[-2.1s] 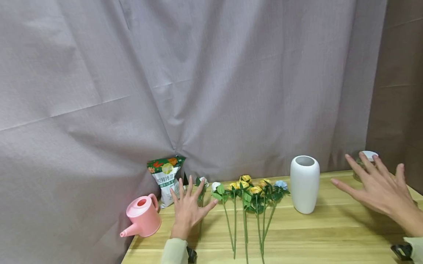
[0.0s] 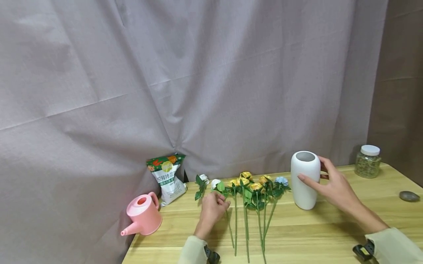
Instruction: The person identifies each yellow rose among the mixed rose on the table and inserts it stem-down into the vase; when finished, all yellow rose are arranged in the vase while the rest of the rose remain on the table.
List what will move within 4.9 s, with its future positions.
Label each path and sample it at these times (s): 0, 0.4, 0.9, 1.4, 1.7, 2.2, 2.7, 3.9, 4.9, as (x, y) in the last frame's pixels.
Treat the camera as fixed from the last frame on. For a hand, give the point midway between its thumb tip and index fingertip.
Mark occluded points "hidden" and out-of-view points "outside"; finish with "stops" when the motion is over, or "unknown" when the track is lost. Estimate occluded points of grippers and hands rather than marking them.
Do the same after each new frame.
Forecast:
yellow rose: (236, 202) (236, 203) (237, 203) (235, 196) (237, 188) (241, 164) (251, 128) (307, 137) (312, 148)
left hand: (234, 201) (243, 202) (244, 203) (242, 193) (243, 185) (249, 163) (260, 132) (310, 144) (311, 154)

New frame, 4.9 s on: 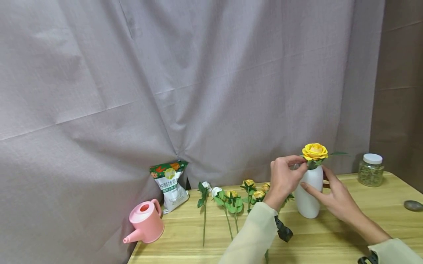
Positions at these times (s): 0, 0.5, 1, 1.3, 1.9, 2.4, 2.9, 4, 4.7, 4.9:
yellow rose: (235, 207) (235, 207) (235, 207) (235, 207) (235, 207) (236, 213) (236, 215) (242, 185) (257, 157) (261, 153)
left hand: (313, 161) (312, 162) (297, 168) (278, 175) (240, 195) (242, 210) (244, 215) (249, 184) (265, 159) (269, 155)

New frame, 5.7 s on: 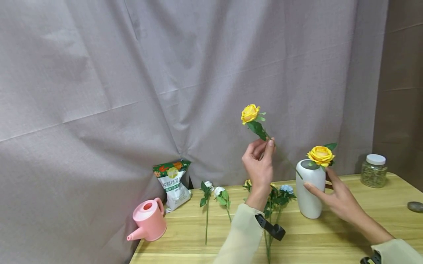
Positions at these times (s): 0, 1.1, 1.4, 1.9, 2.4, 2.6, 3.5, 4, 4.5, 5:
yellow rose: (271, 139) (279, 141) (291, 143) (305, 143) stops
yellow rose: (248, 186) (248, 186) (248, 186) (248, 186) (248, 186) (248, 186) (248, 186) (250, 203) (248, 191) (243, 166)
left hand: (277, 141) (286, 141) (298, 147) (306, 156) (302, 160) (296, 164) (255, 199) (255, 203) (253, 195) (252, 167)

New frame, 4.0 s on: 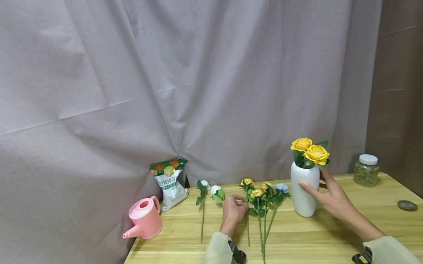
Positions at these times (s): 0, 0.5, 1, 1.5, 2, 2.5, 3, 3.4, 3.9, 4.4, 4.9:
yellow rose: (247, 200) (244, 189) (241, 165) (256, 128) (269, 125) (286, 132) (296, 137) (292, 146) (303, 145) (297, 149) (301, 149)
left hand: (251, 202) (249, 193) (248, 166) (269, 134) (288, 131) (299, 141) (305, 154) (303, 160) (308, 159) (301, 161) (308, 159)

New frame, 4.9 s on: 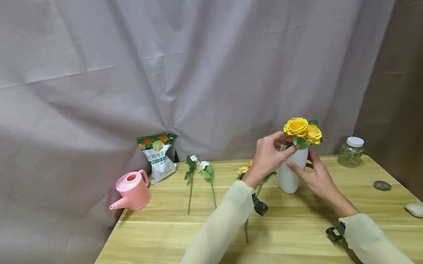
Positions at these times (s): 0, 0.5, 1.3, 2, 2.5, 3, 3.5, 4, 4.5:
yellow rose: (243, 172) (243, 172) (243, 172) (243, 186) (242, 184) (240, 172) (247, 146) (262, 113) (272, 111)
left hand: (301, 142) (298, 143) (260, 164) (252, 182) (251, 180) (247, 168) (255, 140) (268, 108) (277, 111)

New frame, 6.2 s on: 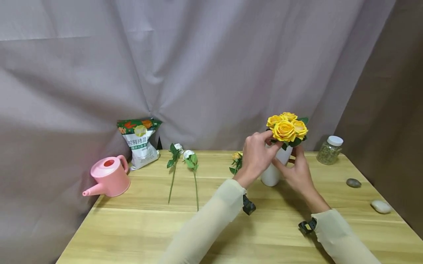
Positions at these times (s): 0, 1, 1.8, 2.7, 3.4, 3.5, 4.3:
yellow rose: (284, 133) (276, 129) (276, 129) (276, 129) (276, 129) (276, 129) hidden
yellow rose: (237, 161) (237, 161) (235, 173) (224, 129) (260, 101) (257, 97) (276, 111)
left hand: (286, 141) (241, 165) (240, 175) (237, 131) (273, 111) (273, 112) (281, 131)

